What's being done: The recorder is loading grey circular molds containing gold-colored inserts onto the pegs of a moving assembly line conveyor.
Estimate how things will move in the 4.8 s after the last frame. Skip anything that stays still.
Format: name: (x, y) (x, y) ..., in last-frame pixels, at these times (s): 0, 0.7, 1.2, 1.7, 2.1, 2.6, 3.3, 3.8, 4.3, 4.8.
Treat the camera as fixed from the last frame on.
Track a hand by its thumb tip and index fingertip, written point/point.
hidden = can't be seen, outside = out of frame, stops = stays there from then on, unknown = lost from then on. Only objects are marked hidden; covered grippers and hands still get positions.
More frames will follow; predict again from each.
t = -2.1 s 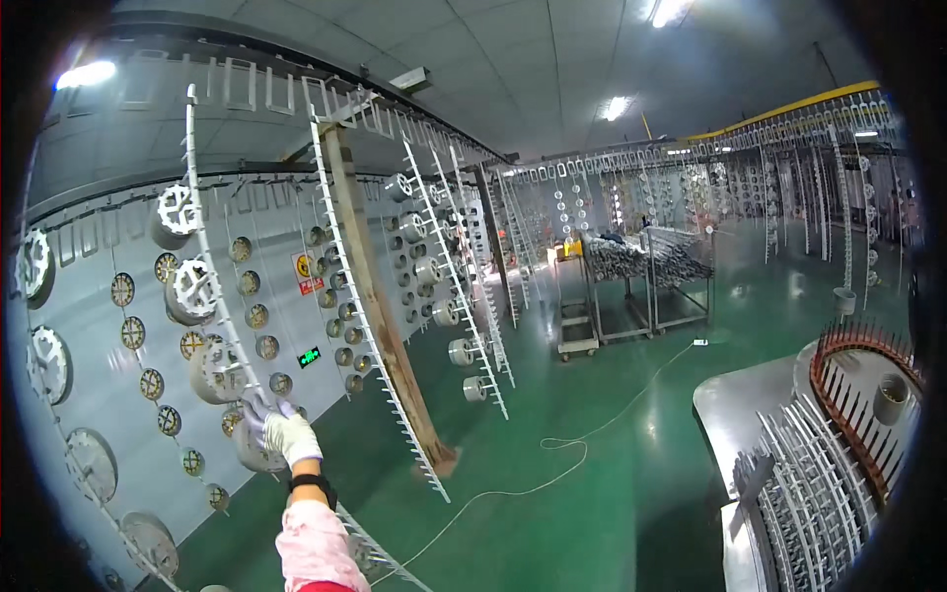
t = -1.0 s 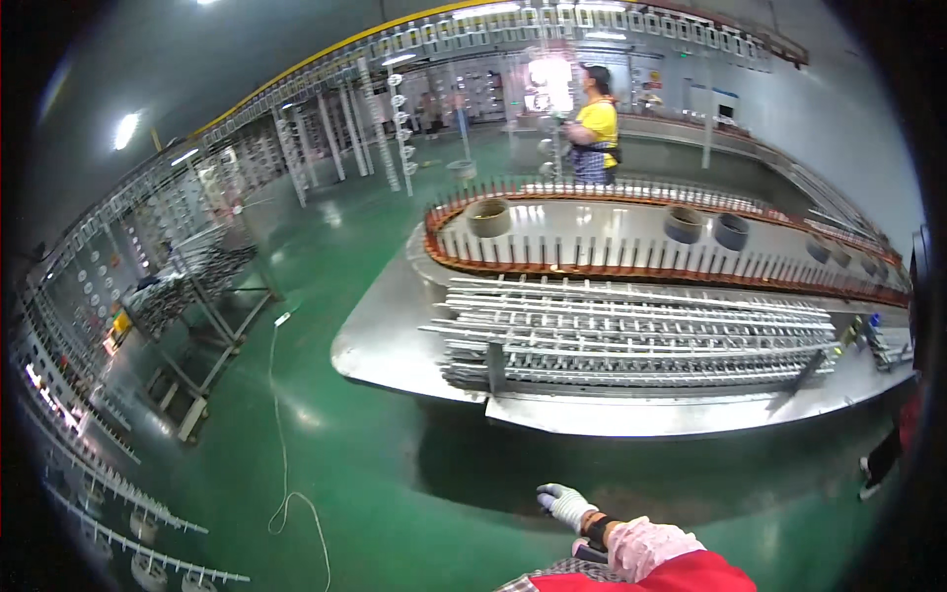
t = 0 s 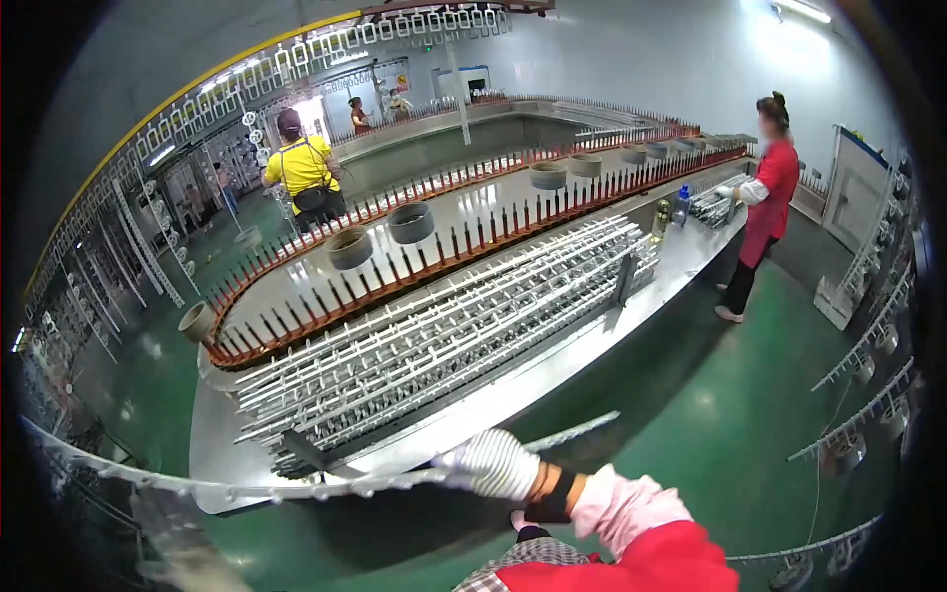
long white peg rack: (355, 485) (495, 343) (420, 378) (380, 388) (372, 381) (383, 377) (363, 396) stops
blue-grey mold with gold inserts: (410, 223) (410, 223) (410, 223) (410, 223) (410, 223) (240, 276) (185, 305) (217, 355) (263, 396) (262, 392)
grey mold with gold inserts: (586, 164) (586, 164) (586, 164) (586, 164) (586, 164) (586, 164) (453, 212) (406, 168) (357, 315) (356, 359)
left hand: (139, 555)/(139, 489) (301, 446)/(305, 437) (328, 421)/(337, 415) (353, 413)/(386, 425) (291, 328)/(293, 328) (258, 346)/(255, 342) (185, 383)/(192, 387) (256, 406)/(269, 413) (323, 450)/(321, 439) (322, 442)/(322, 436)
right hand: (446, 479)/(442, 463) (541, 325)/(539, 318) (539, 316)/(534, 298) (415, 368)/(411, 352) (408, 366)/(403, 356) (396, 378)/(398, 362) (465, 253)/(469, 248) (406, 193)/(404, 193) (408, 364)/(408, 364) (391, 402)/(389, 396)

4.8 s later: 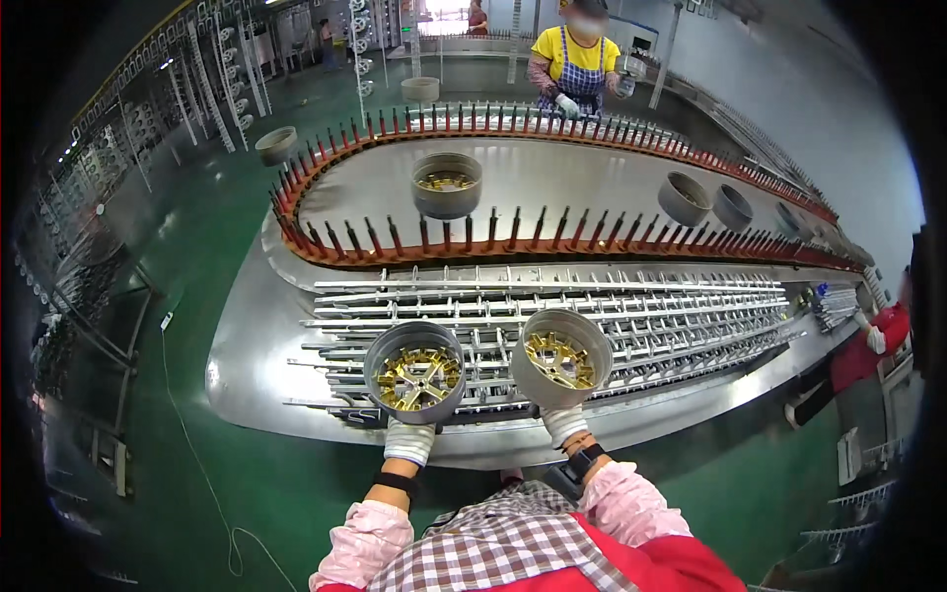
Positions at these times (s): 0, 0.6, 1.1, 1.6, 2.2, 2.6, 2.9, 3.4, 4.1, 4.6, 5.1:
long white peg rack: (511, 407) (584, 401) (577, 396) (581, 396) (579, 396) (593, 393) (574, 395) (664, 386) (669, 373) (669, 379) (660, 379)
blue-grey mold with gold inserts: (414, 371) (398, 376) (389, 379) (388, 375) (395, 375) (420, 369) (407, 382) stops
blue-grey mold with gold inserts: (732, 207) (732, 207) (686, 211) (713, 156) (688, 337) (664, 346) (643, 351) (658, 356) stops
grey mold with gold inserts: hidden hidden (789, 221) (789, 221) (789, 221) (789, 221) (789, 221) (789, 221) (769, 212) (730, 335) (702, 344)
left hand: (432, 413)/(431, 400) (422, 419)/(418, 414) (406, 415)/(397, 412) (409, 423)/(396, 424) (405, 420)/(400, 423) (413, 413)/(409, 411) (398, 413)/(394, 412) (486, 438)/(466, 434) (613, 401)/(602, 386) (612, 397)/(606, 386) (602, 389)/(592, 378)
right hand: (538, 395)/(536, 385) (623, 363)/(615, 357) (655, 253)/(658, 235) (682, 194)/(674, 187) (645, 375)/(645, 365) (628, 382)/(626, 369) (616, 384)/(613, 367) (711, 273)/(706, 265) (712, 258)/(705, 253) (681, 371)/(678, 355) (673, 381)/(669, 366)

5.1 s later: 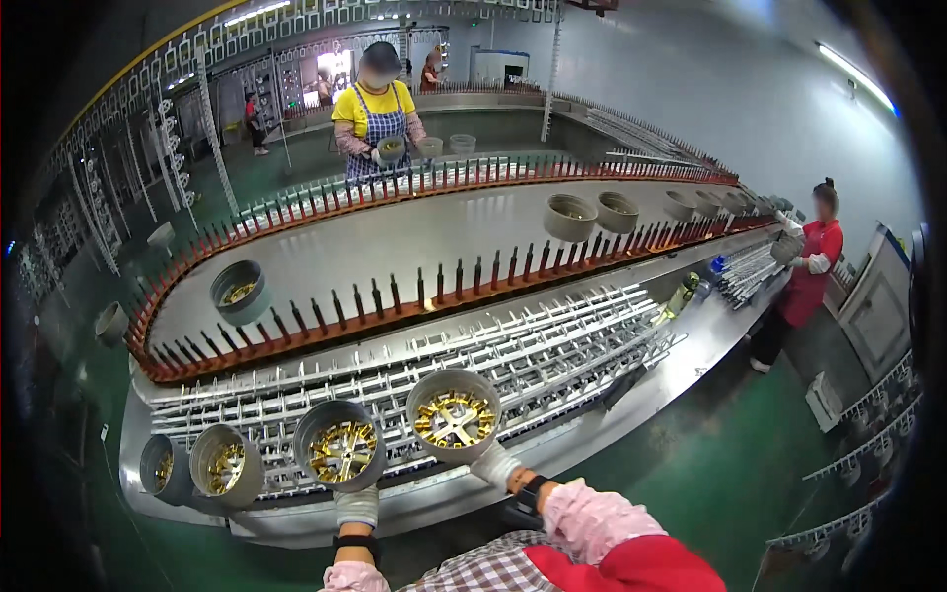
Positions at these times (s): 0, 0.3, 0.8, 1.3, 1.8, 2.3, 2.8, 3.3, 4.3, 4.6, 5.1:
long white peg rack: (407, 460) (392, 467) (364, 498) (370, 483) (379, 476) (377, 474) (406, 474) (391, 490) (441, 467) (452, 451) (456, 450)
blue-grey mold with gold inserts: (164, 469) (164, 469) (164, 469) (164, 469) (164, 469) (164, 469) (164, 469) (164, 469) (164, 469) (164, 469) (202, 468)
grey mold with gold inserts: (225, 465) (225, 465) (225, 465) (225, 465) (225, 465) (225, 465) (225, 465) (225, 465) (225, 465) (225, 465) (250, 462)
blue-grey mold with gold inserts: (339, 445) (339, 445) (339, 445) (339, 445) (339, 445) (339, 445) (339, 445) (339, 445) (339, 445) (339, 445) (367, 440)
grey mold with gold inserts: (454, 414) (447, 420) (447, 420) (447, 420) (447, 420) (447, 420) (447, 420) (447, 420) (447, 420) (447, 420) (477, 407)
grey mold with gold inserts: (617, 212) (617, 212) (574, 229) (592, 221) (586, 358) (545, 380) (573, 370) (573, 370) (573, 370) (573, 370) (583, 365)
grey mold with gold inserts: hidden (677, 210) (677, 210) (677, 210) (677, 210) (677, 210) (677, 210) (625, 215) (696, 296) (677, 313) (691, 315)
left hand: (368, 471)/(362, 459) (357, 491)/(353, 487) (353, 505)/(343, 504) (356, 497)/(355, 498) (360, 485)/(360, 489) (358, 482)/(356, 482) (444, 468)/(428, 460) (431, 487)/(427, 486) (452, 464)/(447, 465) (445, 456)/(438, 447) (460, 452)/(437, 449)
right hand: (459, 453)/(451, 437) (553, 341)/(545, 336) (556, 265)/(554, 262) (576, 282)/(570, 279) (557, 417)/(551, 410) (536, 424)/(534, 418) (567, 413)/(552, 412) (584, 250)/(586, 250) (633, 365)/(630, 352) (625, 364)/(618, 353) (631, 370)/(628, 362)

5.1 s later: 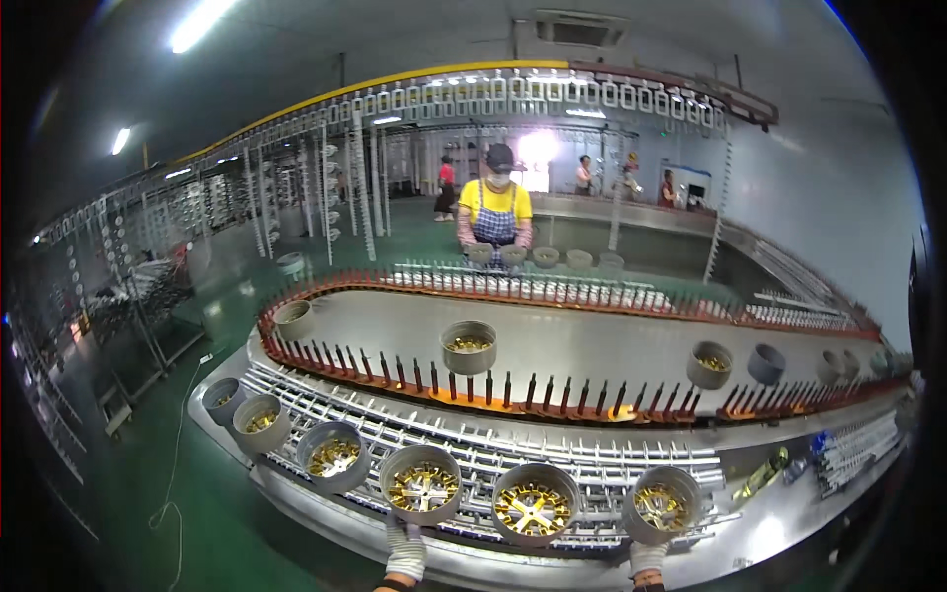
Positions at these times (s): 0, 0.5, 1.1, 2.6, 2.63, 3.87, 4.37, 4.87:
long white peg rack: (414, 515) (366, 508) (229, 585) hidden hidden hidden hidden hidden
blue-grey mold with gold inserts: (223, 400) (200, 395) (44, 344) hidden hidden hidden hidden hidden
grey mold with gold inserts: (260, 422) (240, 421) (140, 390) hidden hidden hidden hidden hidden
blue-grey mold with gold inserts: (333, 456) (297, 460) (262, 517) hidden hidden hidden hidden hidden
grey mold with gold inserts: (420, 484) (383, 504) outside hidden hidden hidden hidden hidden
grey mold with gold inserts: (534, 503) (515, 553) outside hidden hidden hidden hidden hidden
grey mold with gold inserts: (661, 505) (643, 591) hidden hidden hidden hidden hidden hidden
left hand: (415, 518)/(402, 505) (320, 487)/(341, 478) outside unknown
right hand: (643, 536)/(650, 526) (618, 566)/(627, 555) outside outside outside/(356, 590) (200, 511)/(211, 509) (194, 523)/(205, 523) (105, 450)/(102, 423)

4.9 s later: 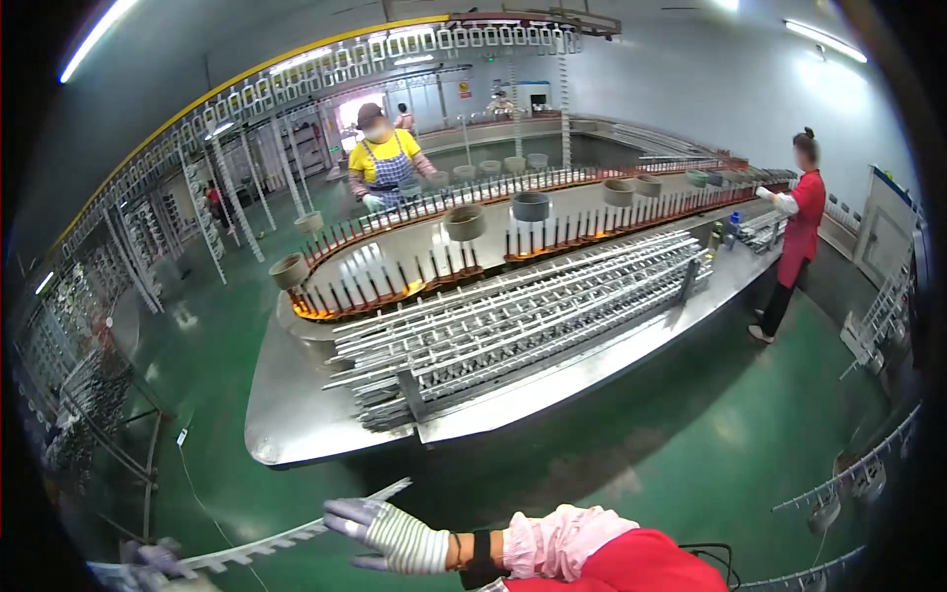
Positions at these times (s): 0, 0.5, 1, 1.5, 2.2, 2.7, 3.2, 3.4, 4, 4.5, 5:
long white peg rack: (244, 552) (452, 397) (577, 331) (569, 344) (551, 335) (519, 353) stops
blue-grey mold with gold inserts: (530, 206) (530, 206) (530, 206) (530, 206) (530, 206) (382, 250) (352, 229) (374, 224) (412, 259) (429, 334) (439, 330)
grey mold with gold inserts: (647, 185) (647, 185) (647, 185) (647, 185) (647, 185) (647, 185) (647, 185) (523, 213) (501, 184) (532, 269) (522, 301)
left hand: (144, 561)/(136, 543) (373, 373)/(373, 361) (413, 349)/(414, 340) (481, 378)/(479, 374) (479, 356)/(497, 367) (401, 292)/(391, 294) (339, 277)/(346, 281) (321, 292)/(324, 297) (408, 338)/(408, 347) (446, 381)/(442, 375) (457, 381)/(453, 374)
right hand: (359, 558)/(329, 517) (551, 377)/(551, 364) (631, 296)/(631, 294) (641, 297)/(636, 296) (624, 296)/(618, 275) (584, 319)/(584, 305) (546, 257)/(549, 247) (527, 253)/(527, 252) (495, 210)/(491, 211) (534, 325)/(534, 317) (520, 351)/(519, 344)

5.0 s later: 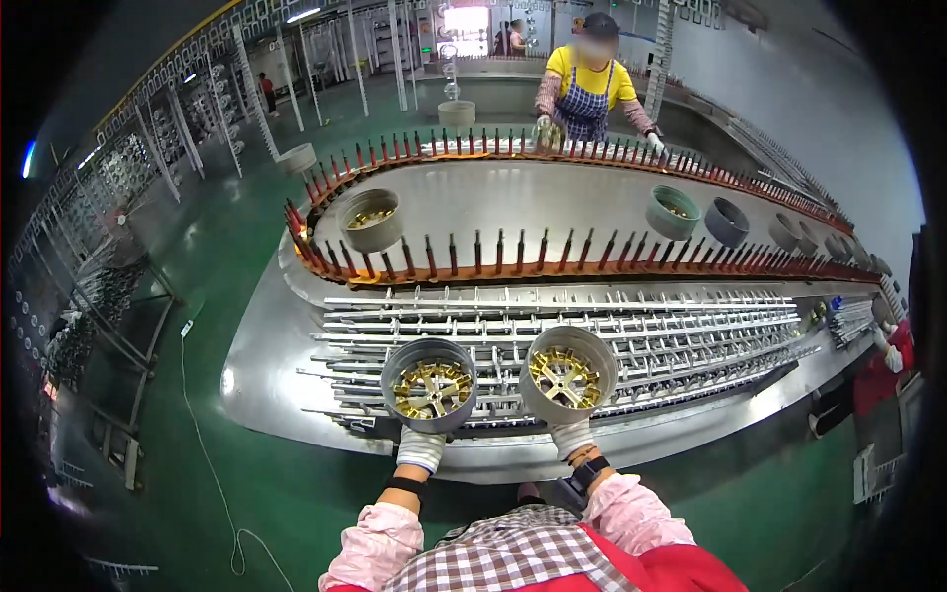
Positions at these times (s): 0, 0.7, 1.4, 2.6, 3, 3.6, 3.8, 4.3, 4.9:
long white peg rack: (518, 422) (566, 422) (573, 432) (579, 421) (564, 426) (575, 408) (576, 408) (574, 424) (594, 415)
blue-grey mold with gold inserts: (429, 385) (378, 395) (348, 427) (363, 401) (367, 416) (356, 420) (363, 415) (321, 409) (332, 387)
grey mold with gold inserts: (568, 374) (551, 383) stops
blue-grey mold with gold inserts: (727, 222) (727, 222) (652, 200) (652, 369) (644, 371) stops
grey mold with gold inserts: hidden (794, 221) (794, 221) (794, 221) (794, 221) (654, 227) (659, 225) (747, 282) (758, 347)
left hand: (445, 427)/(445, 412) (421, 436)/(415, 424) (419, 443)/(412, 436) (433, 435)/(423, 422) (423, 443)/(414, 433) (422, 428)/(411, 415) (426, 427)/(416, 416) (398, 441)/(395, 439) (407, 428)/(407, 427)
right hand: (540, 409)/(543, 397) (607, 380)/(597, 371) (614, 242)/(612, 243) (614, 414)/(613, 403) (663, 405)/(654, 404) (636, 267)/(637, 266) (640, 259)/(642, 250) (710, 337)/(707, 325) (702, 385)/(702, 375)

